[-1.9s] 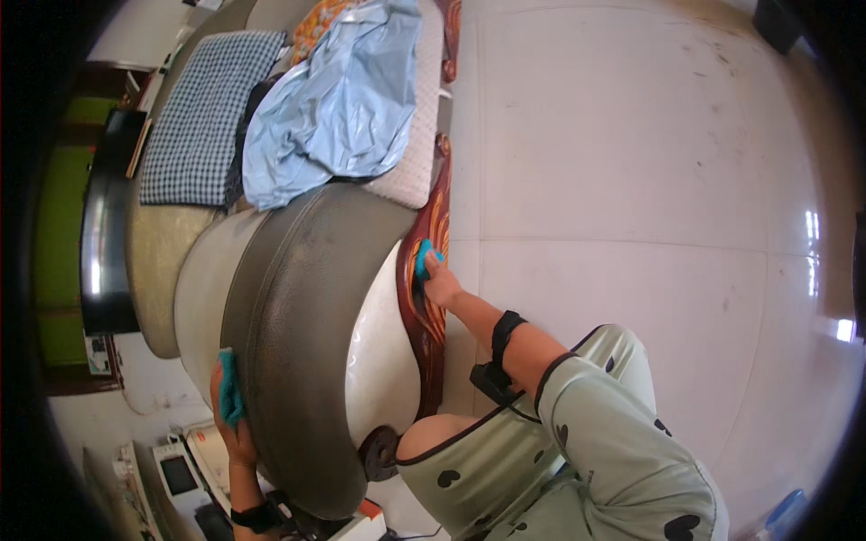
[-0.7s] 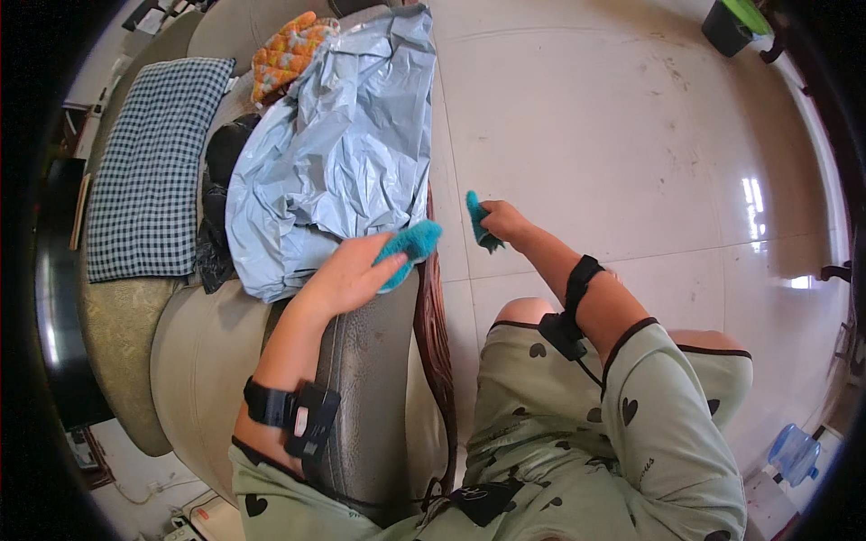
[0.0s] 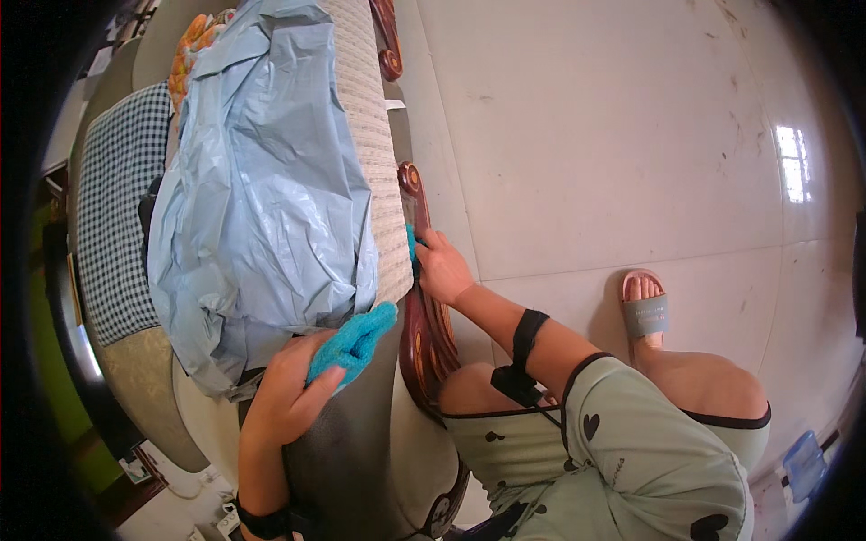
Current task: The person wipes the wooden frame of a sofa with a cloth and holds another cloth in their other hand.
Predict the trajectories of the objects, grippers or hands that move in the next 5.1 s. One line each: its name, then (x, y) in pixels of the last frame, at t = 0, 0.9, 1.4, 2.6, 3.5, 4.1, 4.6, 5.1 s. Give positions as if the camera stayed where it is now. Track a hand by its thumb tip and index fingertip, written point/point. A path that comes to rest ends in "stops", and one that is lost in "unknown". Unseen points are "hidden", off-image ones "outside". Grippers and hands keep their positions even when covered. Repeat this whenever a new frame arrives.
teal cleaning cloth: (411, 243) (408, 201) (411, 221) (412, 230) (407, 202) (415, 266) (413, 195) (413, 211)
right hand: (423, 262)/(416, 250) (421, 219)/(418, 213) (419, 229)/(419, 226) (417, 231)/(416, 231) (420, 220)/(415, 205) (425, 275)/(423, 261) (426, 210)/(425, 192) (424, 228)/(419, 216)

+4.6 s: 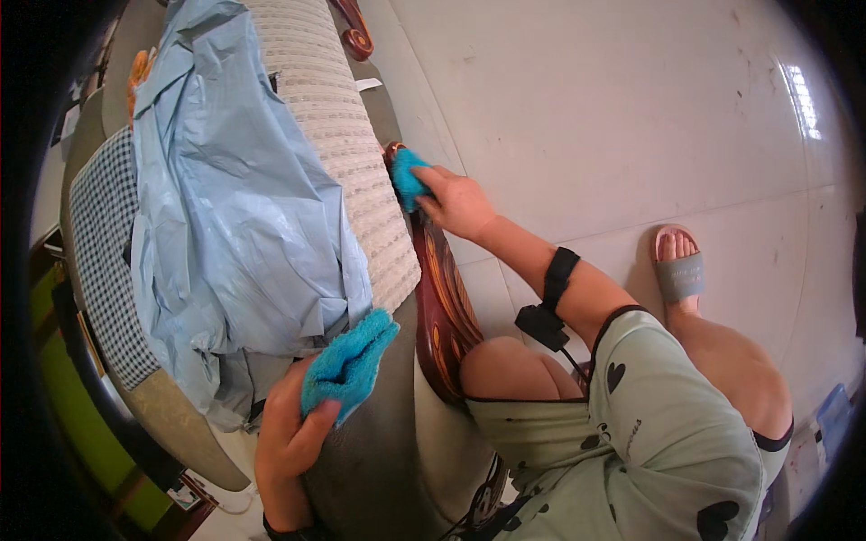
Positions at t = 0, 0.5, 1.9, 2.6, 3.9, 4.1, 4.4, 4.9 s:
teal cleaning cloth: (409, 179) (412, 195) (434, 228) (417, 166) (408, 204) (396, 178) (411, 232) (394, 160)
left hand: (329, 398)/(329, 362) (339, 393)/(340, 355) (336, 394)/(339, 358) (337, 398)/(336, 361) (319, 382)/(325, 352) (322, 385)/(327, 355) (326, 382)/(330, 353) (324, 389)/(328, 365)
right hand: (426, 192)/(421, 173) (427, 211)/(420, 199) (434, 215)/(444, 229) (427, 181)/(423, 167) (419, 217)/(413, 190) (408, 196)/(392, 173) (423, 248)/(409, 229) (402, 180)/(396, 156)

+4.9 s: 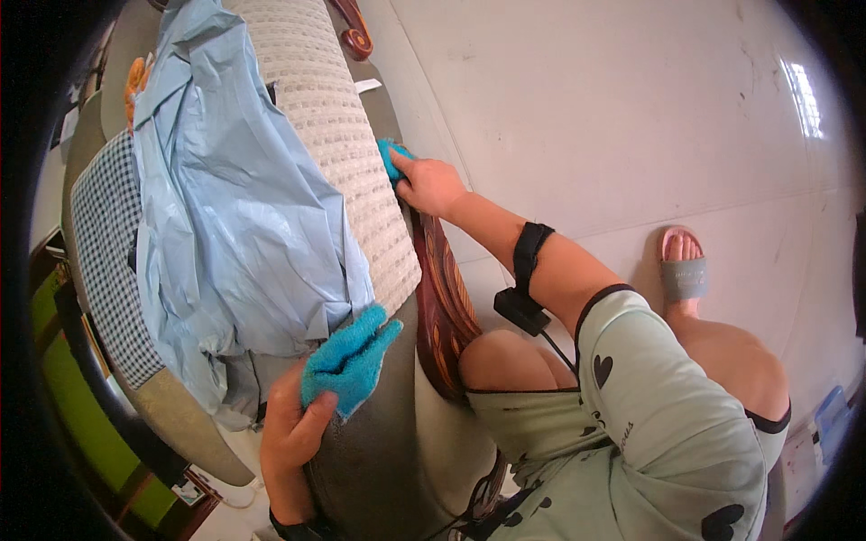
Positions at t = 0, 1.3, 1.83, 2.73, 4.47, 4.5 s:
teal cleaning cloth: (392, 160) (386, 145) (388, 134) (409, 177) (420, 265) (422, 270)
teal cleaning cloth: (349, 361) (366, 373) (361, 366) (359, 363) (349, 347) (349, 347)
left hand: (325, 390)/(329, 367) (343, 409)/(349, 362) (339, 403)/(339, 361) (337, 395)/(340, 360) (324, 371)/(333, 347) (324, 372)/(334, 348)
right hand: (401, 179)/(394, 155) (397, 150)/(386, 139) (401, 142)/(386, 133) (424, 193)/(406, 182) (436, 281)/(416, 262) (438, 283)/(418, 265)

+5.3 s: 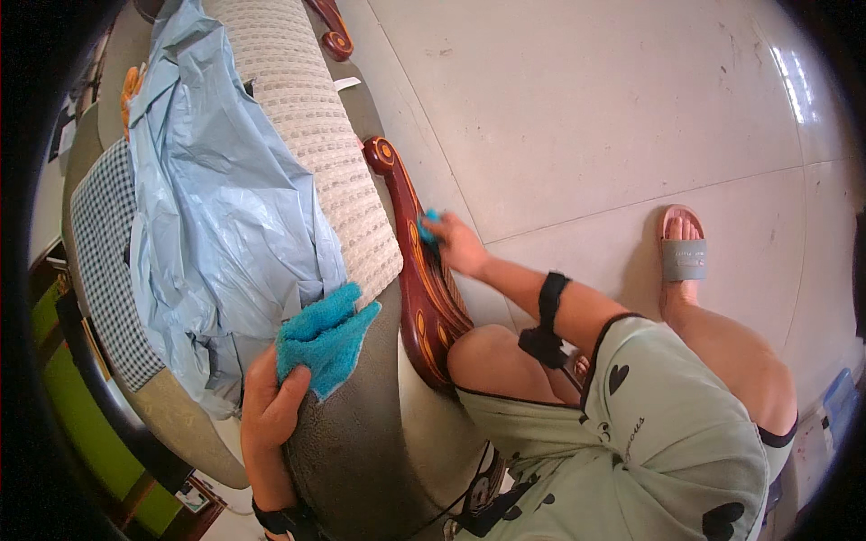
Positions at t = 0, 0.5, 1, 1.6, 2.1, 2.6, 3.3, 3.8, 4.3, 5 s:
teal cleaning cloth: (428, 226) (420, 207) (417, 180) (436, 116) (475, 37) (492, 2) (426, 39) (369, 76) (375, 142) (344, 81)
teal cleaning cloth: (326, 338) (328, 335) (334, 317) (330, 320) (322, 331) (344, 28) (217, 18) (211, 38) (205, 40) (215, 39)
left hand: (301, 365)/(309, 342) (305, 358)/(316, 339) (311, 333)/(321, 321) (297, 322)/(311, 318) (286, 331)/(304, 327) (287, 43)/(309, 53) (186, 35)/(206, 20) (166, 57)/(182, 52) (162, 56)/(170, 58) (181, 58)/(173, 60)
right hand: (438, 242)/(419, 215) (425, 227)/(416, 194) (407, 161)/(399, 160) (432, 88)/(427, 92) (473, 9)/(464, 12) outside (415, 27)/(419, 28) (371, 87)/(365, 73) (389, 165)/(369, 138) (351, 100)/(344, 76)

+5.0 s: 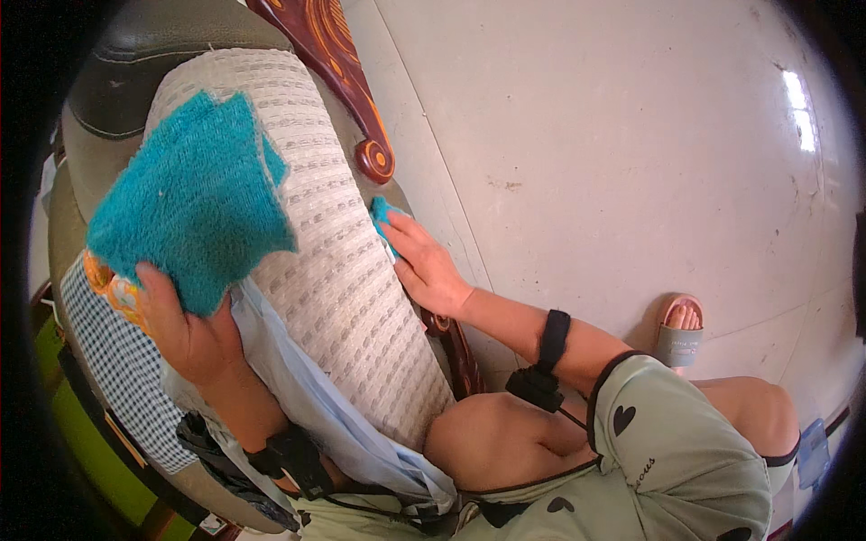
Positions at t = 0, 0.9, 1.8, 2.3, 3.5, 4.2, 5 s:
teal cleaning cloth: (384, 222) (396, 183) (390, 190) (356, 120) (306, 64) (340, 118) (326, 94)
teal cleaning cloth: (193, 199) (190, 193) (201, 202) (198, 213) (231, 233) (218, 229) (218, 219)
left hand: (157, 272)/(141, 233) (148, 274)/(141, 229) (150, 275)/(148, 232) (147, 284)/(149, 240) (175, 294)/(168, 251) (174, 283)/(169, 246) (161, 285)/(168, 235)
right hand: (396, 251)/(383, 215) (403, 193)/(393, 172) (399, 199)/(388, 190) (371, 139)/(351, 112) (321, 77)/(299, 55) (360, 143)/(339, 122) (352, 111)/(325, 80)

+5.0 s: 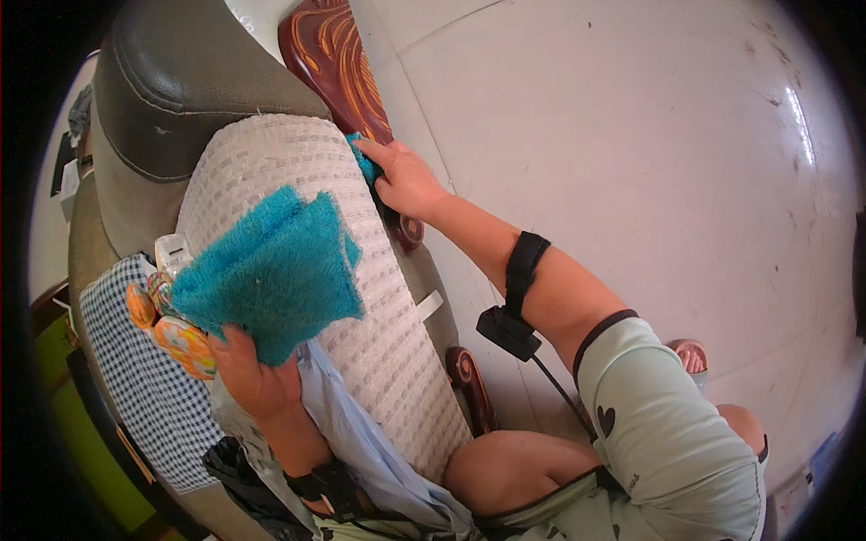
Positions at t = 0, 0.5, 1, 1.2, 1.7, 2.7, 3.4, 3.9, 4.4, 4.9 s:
teal cleaning cloth: (363, 158) (385, 202) (401, 213) (397, 208) (399, 232) (386, 185) (411, 240) (445, 249) (393, 182) (396, 222)
teal cleaning cloth: (269, 275) (278, 266) (277, 262) (277, 260) (280, 265) (280, 263) (290, 265) (277, 264) (277, 270) (284, 269)
left hand: (214, 330)/(218, 283) (226, 316)/(226, 272) unknown
right hand: (386, 176)/(361, 144) (398, 213)/(392, 201) (408, 208)/(389, 196) (411, 215)/(389, 208) (417, 247)/(401, 244) (405, 207)/(394, 202) (420, 268)/(399, 252) (449, 249)/(442, 228) (411, 216)/(390, 192) (389, 201)/(390, 197)

